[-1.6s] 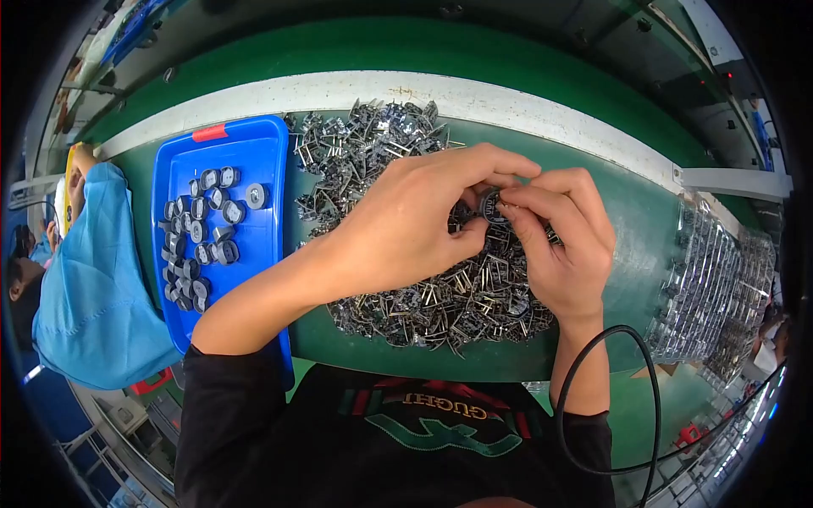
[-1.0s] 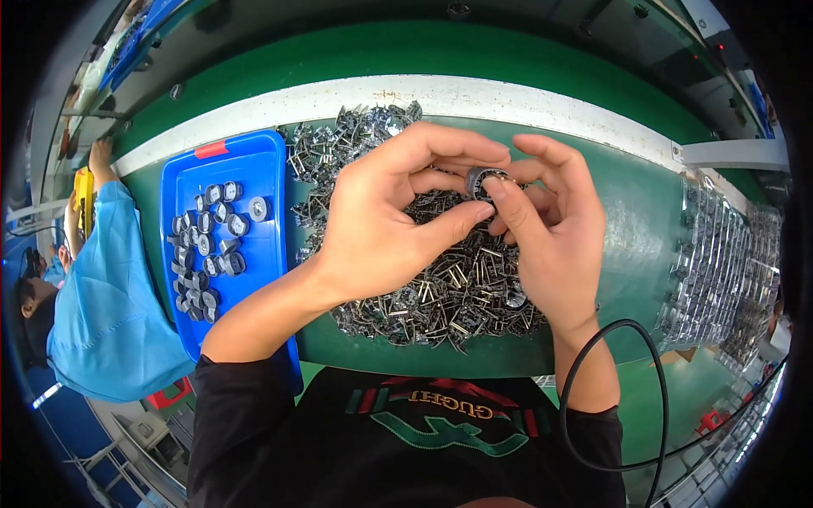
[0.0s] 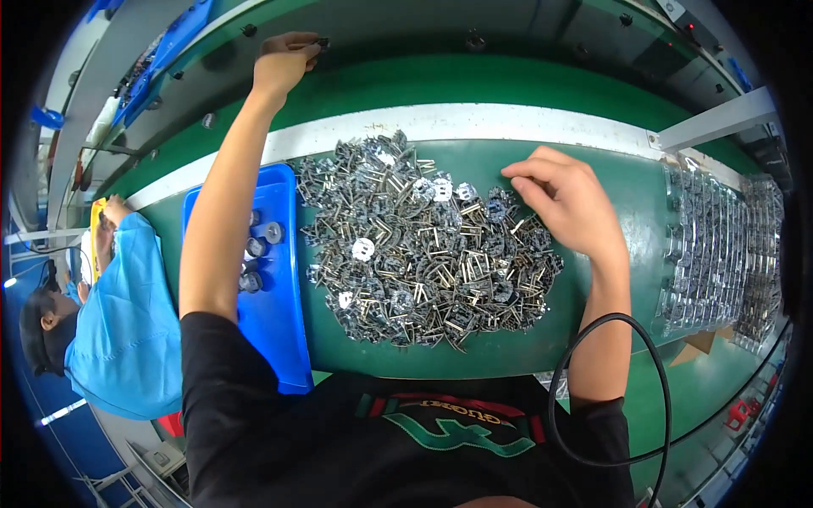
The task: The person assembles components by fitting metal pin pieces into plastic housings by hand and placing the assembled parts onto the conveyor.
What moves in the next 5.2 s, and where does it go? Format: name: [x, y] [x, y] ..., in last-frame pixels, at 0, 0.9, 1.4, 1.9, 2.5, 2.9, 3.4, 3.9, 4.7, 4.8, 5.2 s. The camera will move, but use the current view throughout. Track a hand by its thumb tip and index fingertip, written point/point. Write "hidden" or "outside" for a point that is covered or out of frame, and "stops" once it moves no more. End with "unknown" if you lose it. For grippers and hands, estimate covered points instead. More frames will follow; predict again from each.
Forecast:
grey plastic housing: hidden [258, 80] [462, 204] [482, 203] [469, 200] [430, 165] [315, 61] hidden hidden hidden hidden
metal pin piece: hidden hidden [484, 190] [490, 187] [475, 197] [437, 162] [317, 60] hidden hidden hidden hidden
metal pin piece: hidden hidden hidden hidden hidden [489, 177] [510, 179] [504, 184] [490, 194] [488, 194] [483, 192]
left hand: [321, 45]/[322, 38] [252, 75]/[258, 66] [473, 229]/[475, 181] [476, 220]/[483, 177] [471, 228]/[475, 180] [419, 173]/[423, 142] [308, 55]/[306, 57] [221, 124]/[217, 116] [455, 198]/[470, 167] [461, 207]/[472, 171] [464, 216]/[470, 172]
right hand: [524, 184]/[515, 176] [508, 169]/[505, 169] [502, 186]/[499, 167] [500, 192]/[504, 176] [480, 194]/[481, 182] [516, 183]/[497, 154] [526, 178]/[508, 165] [529, 186]/[517, 178] [497, 193]/[507, 181] [495, 194]/[503, 182] [482, 195]/[494, 186]

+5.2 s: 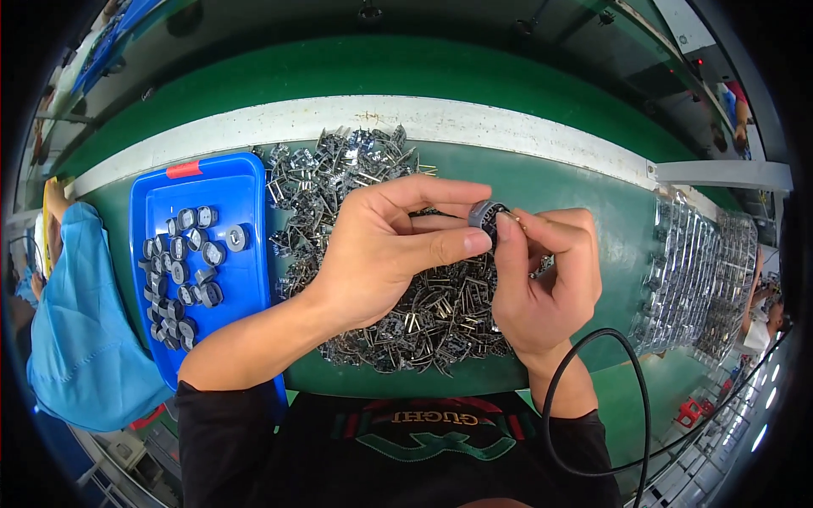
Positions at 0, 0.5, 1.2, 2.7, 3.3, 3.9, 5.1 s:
grey plastic housing: hidden hidden hidden [223, 62] [434, 189] [464, 243] [291, 36]
metal pin piece: hidden hidden hidden [508, 202] [490, 222] [472, 246] [294, 36]
left hand: [474, 245]/[483, 191] [474, 257]/[483, 198] [470, 259]/[478, 196] [220, 61]/[216, 52] [426, 224]/[444, 152] [452, 266]/[478, 217] [283, 22]/[276, 24]
right hand: [495, 221]/[517, 217] [508, 227]/[529, 221] [510, 224]/[527, 221] [522, 202]/[532, 197] [497, 222]/[509, 213] [481, 242]/[483, 234] [537, 228]/[519, 222]

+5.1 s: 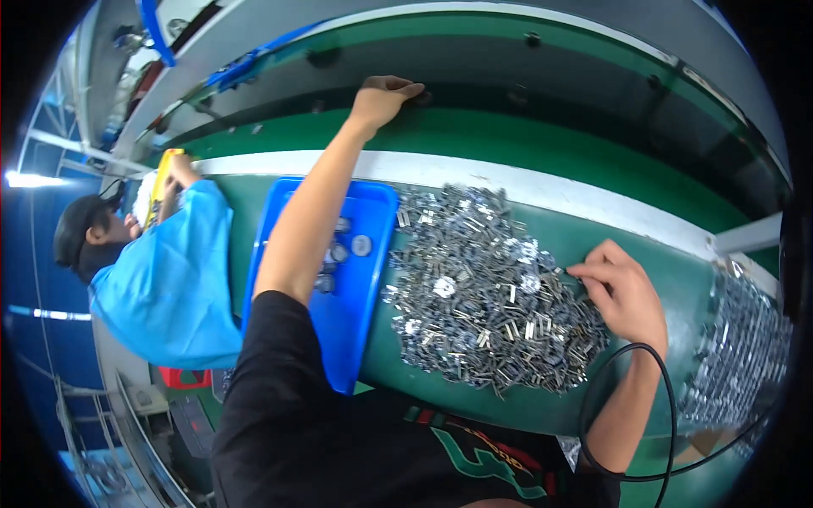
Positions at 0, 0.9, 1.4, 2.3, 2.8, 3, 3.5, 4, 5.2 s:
grey plastic housing: hidden [529, 255] [541, 269] [536, 275] [524, 262] [508, 230] [412, 91] hidden hidden
metal pin piece: hidden [581, 263] [561, 267] [547, 275] [523, 246] [514, 235] [414, 92] hidden hidden
metal pin piece: hidden hidden hidden hidden hidden hidden hidden [597, 268] [568, 259]
left hand: [417, 84]/[411, 84] [518, 275]/[538, 236] [527, 268]/[546, 242] [524, 299]/[549, 253] [517, 282]/[538, 250] [498, 233]/[509, 206] [411, 88]/[408, 86] [334, 107]/[326, 108] [535, 282]/[552, 244]
right hand: [599, 283]/[585, 277] [597, 266]/[589, 253] [573, 268]/[572, 253] [560, 276]/[567, 266] [542, 284]/[539, 260] [585, 260]/[584, 240] [604, 292]/[597, 278] [611, 286]/[602, 270] [570, 264]/[576, 246]

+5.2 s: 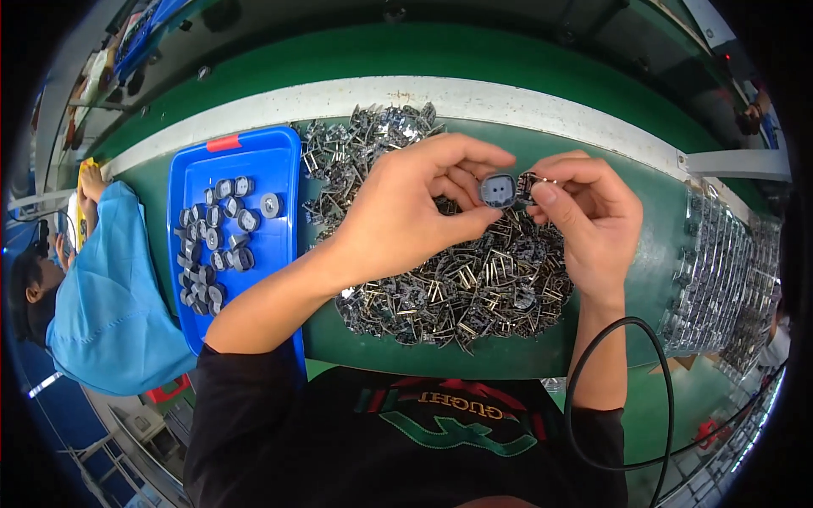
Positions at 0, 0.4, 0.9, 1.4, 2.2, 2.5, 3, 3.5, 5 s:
grey plastic housing: [498, 190] [500, 204] [499, 194] [505, 205] [347, 20] hidden hidden hidden hidden
metal pin piece: [528, 185] [505, 203] [512, 197] [510, 204] [351, 20] hidden hidden hidden hidden
grey plastic housing: hidden hidden hidden hidden hidden hidden hidden [493, 180] [451, 159]
metal pin piece: hidden hidden hidden hidden [562, 221] [550, 216] [554, 181] [542, 190] [456, 164]
left hand: [488, 217]/[504, 168] [491, 231]/[510, 182] [491, 221]/[511, 177] [493, 217]/[512, 184] [348, 16]/[346, 11] [299, 17]/[292, 16] [367, 54]/[370, 39] [482, 194]/[500, 161] [437, 162]/[448, 131]
right hand: [531, 192]/[536, 169] [510, 203]/[518, 190] [508, 195]/[521, 182] [518, 214]/[517, 199] [576, 226]/[572, 217] [566, 222]/[570, 216] [573, 186]/[578, 179] [548, 177]/[549, 168] [554, 207]/[545, 173]

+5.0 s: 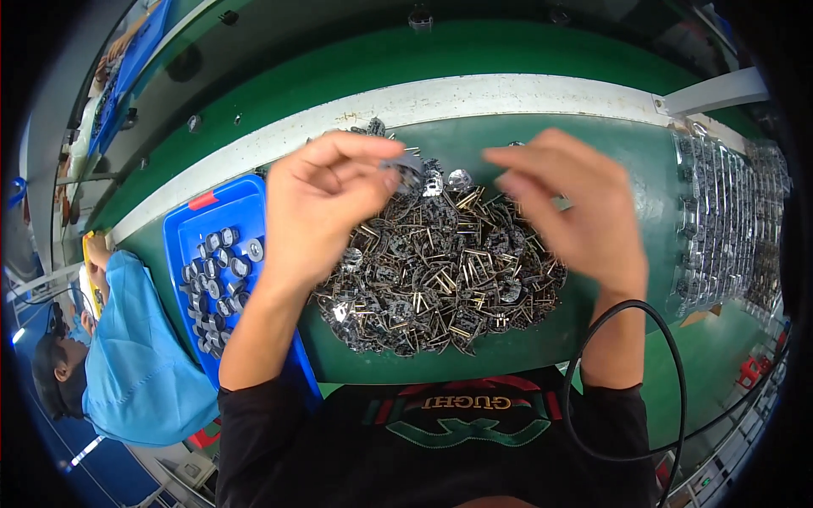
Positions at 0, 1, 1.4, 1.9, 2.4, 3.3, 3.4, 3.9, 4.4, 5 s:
grey plastic housing: hidden hidden [429, 174] [473, 196] [456, 210] [376, 90] [328, 53] hidden hidden hidden
metal pin piece: hidden [529, 159] [485, 185] [496, 180] [464, 210] [381, 90] [333, 53] hidden hidden hidden
grey plastic housing: hidden hidden hidden hidden hidden hidden hidden hidden [302, 95] [462, 203]
metal pin piece: hidden hidden hidden hidden hidden hidden hidden [550, 144] [497, 177] [473, 203]
left hand: [392, 176]/[396, 142] [234, 91]/[227, 84] [428, 203]/[441, 142] [462, 227]/[473, 166] [471, 239]/[451, 183] [367, 91]/[362, 75] [326, 55]/[318, 49] [242, 80]/[222, 75] [313, 113]/[307, 77] [464, 231]/[479, 147]
right hand: [527, 193]/[505, 160] [544, 158]/[545, 149] [493, 184]/[499, 170] [503, 175]/[516, 165] [477, 201]/[488, 192] [567, 142]/[554, 121] [552, 146]/[542, 130] [556, 155]/[546, 135] [506, 174]/[506, 162] [484, 196]/[489, 183]

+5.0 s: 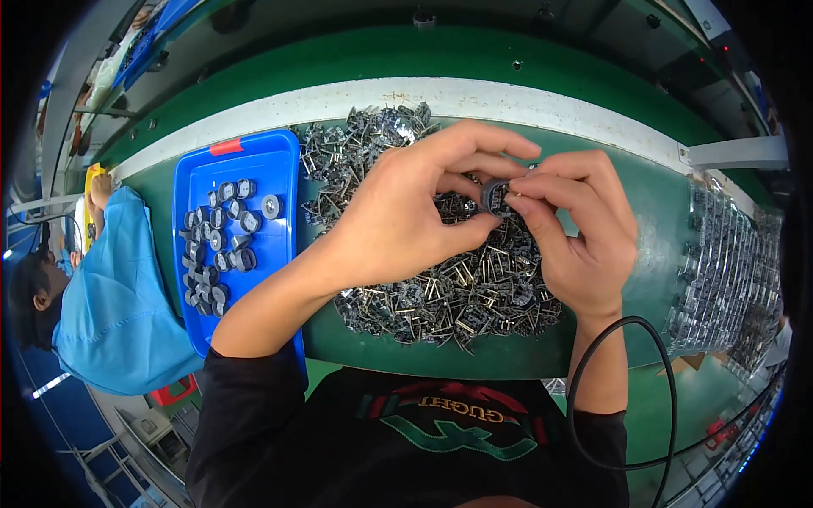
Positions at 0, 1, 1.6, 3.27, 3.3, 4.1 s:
grey plastic housing: [494, 196] [390, 34] hidden hidden hidden hidden
metal pin piece: [504, 197] [390, 28] hidden hidden hidden hidden
grey plastic housing: hidden hidden hidden [500, 199] [498, 198] [331, 21]
metal pin piece: hidden hidden [541, 174] [509, 200] [508, 199] [338, 21]
left hand: [489, 223]/[520, 146] [383, 24]/[386, 12] [276, 29]/[261, 17] [494, 223]/[500, 169] [494, 224]/[499, 170] [334, 24]/[331, 16]
right hand: [515, 193]/[524, 181] [576, 168]/[556, 147] [548, 185]/[542, 167] [518, 195]/[532, 183] [518, 196]/[532, 182] [551, 194]/[547, 177]

